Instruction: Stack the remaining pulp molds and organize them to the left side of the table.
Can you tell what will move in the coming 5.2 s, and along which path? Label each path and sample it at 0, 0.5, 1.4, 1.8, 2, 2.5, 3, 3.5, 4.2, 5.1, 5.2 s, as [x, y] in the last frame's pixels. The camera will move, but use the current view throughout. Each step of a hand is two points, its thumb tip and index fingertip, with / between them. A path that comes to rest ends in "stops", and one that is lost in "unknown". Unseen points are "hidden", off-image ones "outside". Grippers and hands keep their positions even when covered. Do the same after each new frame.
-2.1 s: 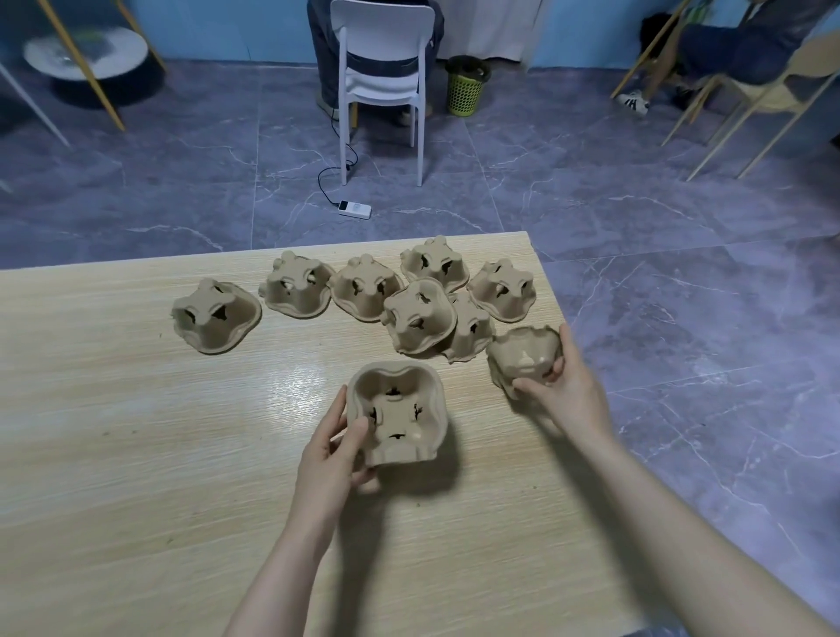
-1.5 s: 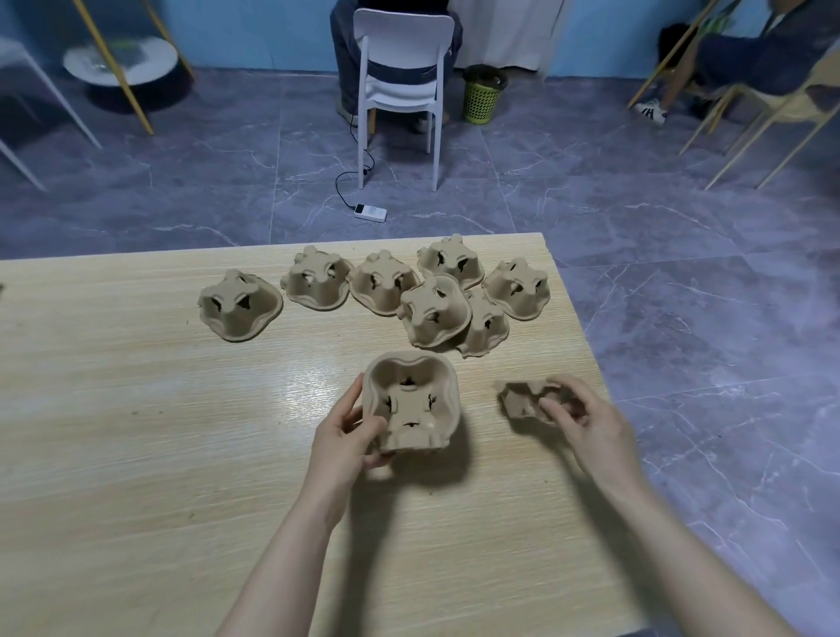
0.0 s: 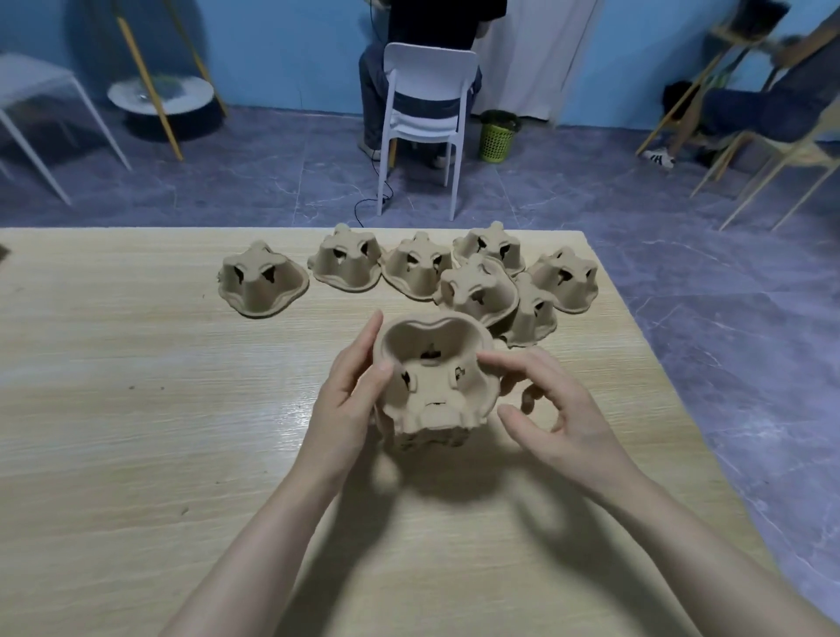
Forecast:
stack of pulp molds: [433, 407] [435, 407] [436, 413] [437, 424] [437, 424] [437, 449] [434, 450] [434, 443] [438, 435] stops
brown pulp mold: [478, 290] [478, 287] [489, 291] [497, 302] [496, 296] [444, 358] [435, 358] [447, 346] [437, 351] [438, 381] [437, 382]
left hand: [397, 358]/[390, 310] [397, 344]/[406, 321] [405, 371]/[387, 317] [430, 401]/[404, 332] [430, 403]/[406, 334] [414, 406]/[375, 328] [414, 412]/[381, 345] [415, 409]/[402, 366] [456, 453]/[390, 326] [459, 435]/[400, 343] [451, 440]/[399, 341]
right hand: [503, 407]/[474, 359] [482, 274]/[510, 255] [515, 291]/[513, 291] [529, 292]/[526, 292] [544, 285]/[541, 286] [508, 347]/[489, 347] [495, 376]/[478, 350] [514, 333]/[488, 343] [486, 332]/[475, 329] [535, 299]/[541, 275] [510, 304]/[523, 279]

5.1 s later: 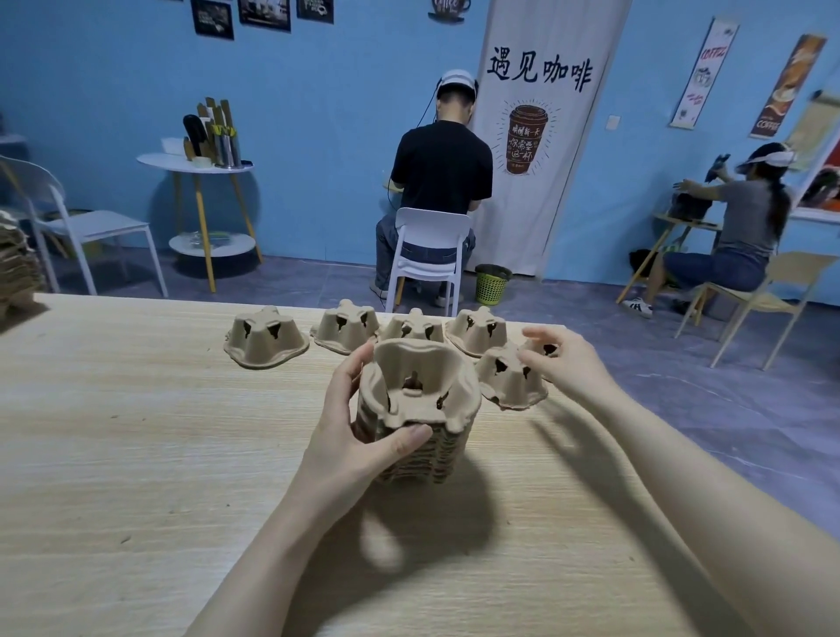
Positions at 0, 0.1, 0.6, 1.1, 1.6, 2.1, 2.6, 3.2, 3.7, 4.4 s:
brown pulp mold: [511, 377] [509, 379] [505, 375] [539, 398] [549, 425] [523, 344] [412, 361] [400, 398] [437, 378] [448, 378]
brown pulp mold: [543, 348] [543, 348] [543, 348] [543, 348] [543, 348] [543, 348] [543, 348] [543, 348] [552, 353] [527, 360]
left hand: [438, 433]/[384, 342] [429, 435]/[384, 342] [422, 424]/[383, 345] [423, 426]/[389, 347] [421, 427]/[389, 346] [420, 425]/[384, 345] [420, 428]/[377, 344] [426, 429]/[374, 332] [426, 434]/[389, 343] [425, 436]/[388, 346]
right hand: [518, 351]/[522, 333] [495, 357]/[507, 341] [503, 369]/[508, 340] [517, 400]/[543, 331] [513, 421]/[535, 371] [568, 338]/[561, 328] [483, 347]/[471, 341] [462, 377]/[450, 342] [541, 353]/[551, 321] [522, 363]/[530, 319]

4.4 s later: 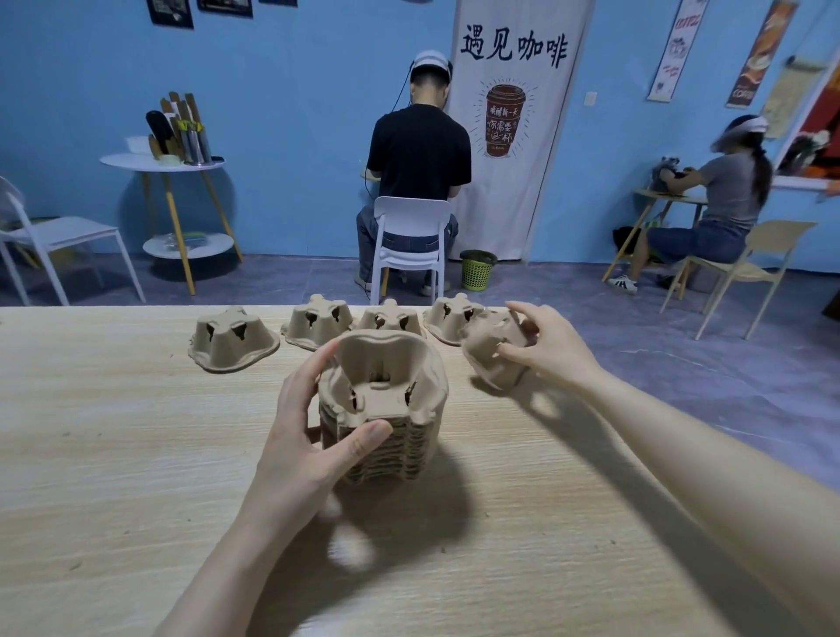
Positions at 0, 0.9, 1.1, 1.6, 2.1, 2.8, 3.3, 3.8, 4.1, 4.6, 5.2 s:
stack of pulp molds: [382, 427] [379, 434] [380, 433] [381, 432] [382, 431] [381, 436] [378, 433] [370, 432] [311, 423] [303, 399] [302, 376]
brown pulp mold: [499, 347] [498, 369] [492, 414] [497, 456] [497, 466] [390, 350] [373, 376] [361, 379] [296, 377] [292, 342] [294, 319]
brown pulp mold: [453, 319] [453, 319] [453, 319] [453, 319] [453, 319] [453, 319] [453, 319] [453, 319] [453, 319] [453, 319] [447, 294]
left hand: [389, 435]/[346, 341] [388, 432]/[343, 340] [386, 427]/[345, 340] [388, 429]/[346, 340] [386, 429]/[345, 342] [385, 428]/[336, 334] [378, 423]/[326, 329] [398, 430]/[305, 321] [333, 425]/[270, 324] [293, 378]/[262, 324] [265, 372]/[257, 329]
right hand: [499, 349]/[506, 303] [501, 399]/[522, 343] [503, 454]/[515, 378] [543, 475]/[544, 471] [534, 501]/[534, 486] [423, 389]/[433, 379] [399, 418]/[416, 411] [410, 398]/[413, 338] [358, 396]/[358, 337] [456, 297]/[464, 280] [458, 321]/[466, 266]

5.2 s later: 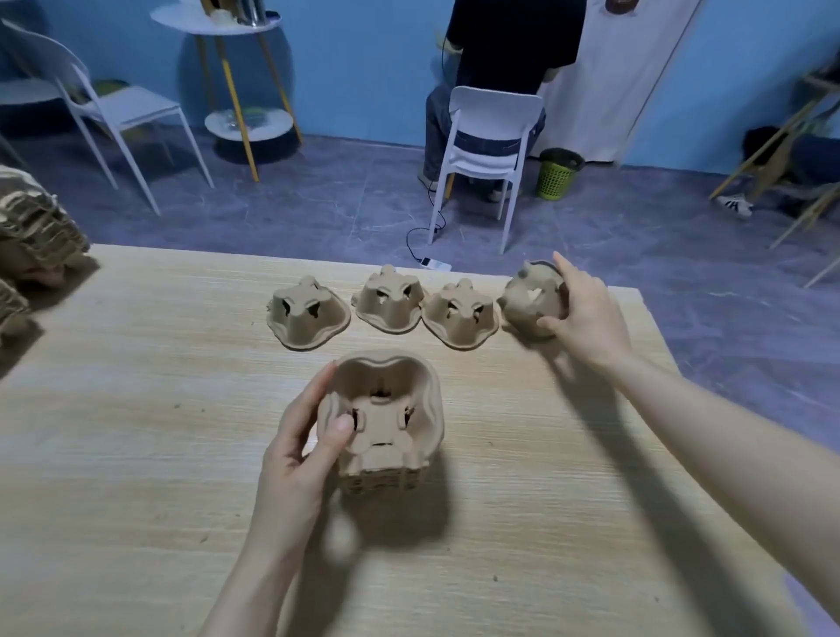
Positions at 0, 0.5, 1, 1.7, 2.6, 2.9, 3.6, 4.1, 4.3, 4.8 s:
stack of pulp molds: [382, 429] [377, 419] [376, 422] [367, 435] [335, 389] [339, 383] [340, 383] [338, 383] [340, 383] [327, 408]
brown pulp mold: [533, 301] [539, 351] [447, 335] [380, 404] [340, 380] [343, 381] [345, 383] [342, 378] [343, 377] hidden
brown pulp mold: [459, 314] [459, 314] [459, 314] [459, 314] [459, 314] [459, 314] [453, 304] [471, 346] [481, 326] [339, 342]
left hand: [348, 426]/[338, 370] [353, 424]/[321, 361] [342, 419]/[325, 366] [320, 395]/[339, 365] [311, 364]/[305, 329] [315, 370]/[305, 335] [299, 375]/[305, 340] [312, 363]/[306, 333] [309, 380]/[289, 326] [275, 334]/[302, 323]
right hand: [538, 321]/[559, 256] [542, 380]/[550, 362] [479, 403]/[480, 391] [446, 441]/[413, 424] [376, 403]/[389, 358] [443, 309]/[450, 291] [456, 321]/[480, 258] [483, 357]/[485, 328] [497, 359]/[499, 346] [366, 393]/[366, 378]

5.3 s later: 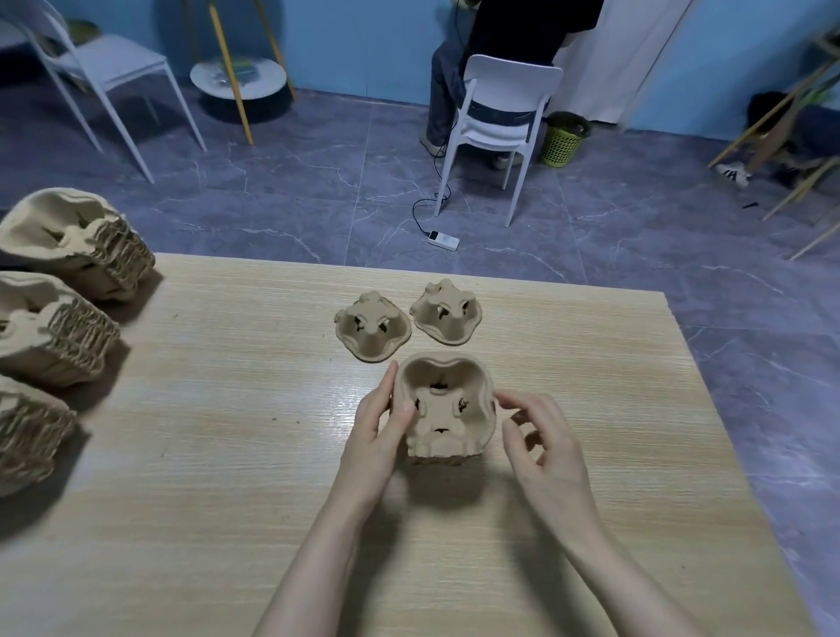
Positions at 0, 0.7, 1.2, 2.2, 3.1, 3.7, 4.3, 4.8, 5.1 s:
stack of pulp molds: [445, 420] [381, 416] [370, 417] [366, 417] [364, 432] [286, 426] [252, 422] stops
brown pulp mold: [445, 405] [380, 407] [369, 411] [366, 409] hidden hidden hidden hidden hidden
brown pulp mold: [446, 311] [446, 311] [443, 311] [462, 368] [369, 406] [290, 408] [258, 413] stops
brown pulp mold: [373, 326] [373, 326] [373, 326] [373, 326] [373, 326] [373, 326] [368, 327] [356, 337] [358, 368]
left hand: [416, 398]/[400, 357] [355, 394]/[334, 357] [335, 401]/[323, 369] [340, 407]/[318, 362] [312, 384]/[324, 356] [255, 416]/[227, 371] [219, 420]/[185, 385] stops
right hand: [503, 422]/[490, 397] [407, 423]/[410, 381] [444, 290]/[455, 266] [469, 372]/[483, 350] [435, 423]/[407, 396] [308, 432]/[317, 382] [367, 317]/[386, 308] [369, 362]/[381, 343] [389, 367]/[374, 333]

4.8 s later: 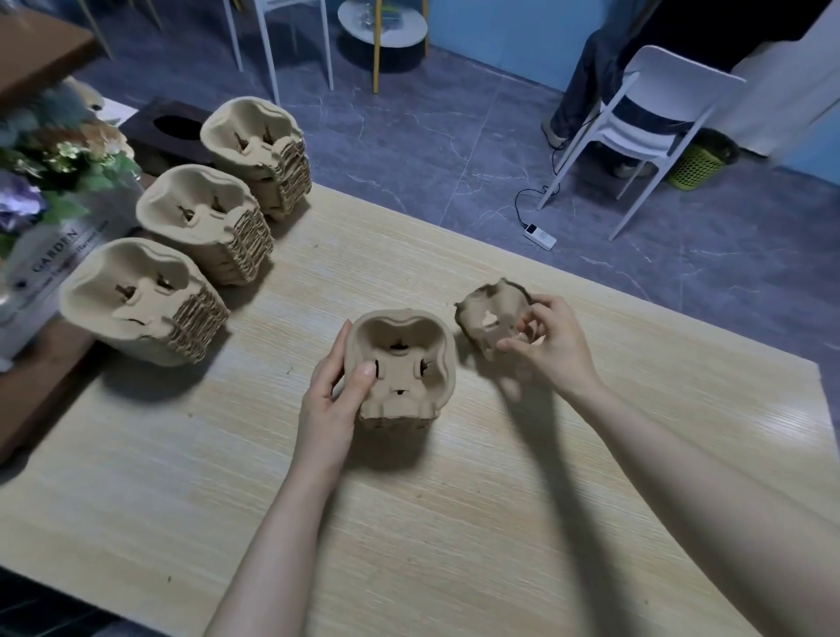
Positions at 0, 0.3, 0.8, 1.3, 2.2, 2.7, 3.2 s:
stack of pulp molds: [400, 376] [400, 377] [397, 399] [406, 383] [364, 384] [150, 431] [21, 421]
brown pulp mold: [495, 318] [491, 349] [417, 336] [408, 358] [368, 365] [158, 414] [31, 405]
left hand: [370, 361]/[348, 319] [378, 363]/[353, 321] [344, 341]/[357, 318] [367, 338]/[359, 307] [344, 396]/[312, 339] [120, 463]/[62, 409] outside
right hand: [498, 345]/[519, 331] [519, 358]/[519, 319] [477, 350]/[471, 349] [454, 380]/[452, 347] [379, 400]/[399, 351] [176, 456]/[217, 380] [48, 450]/[98, 369]

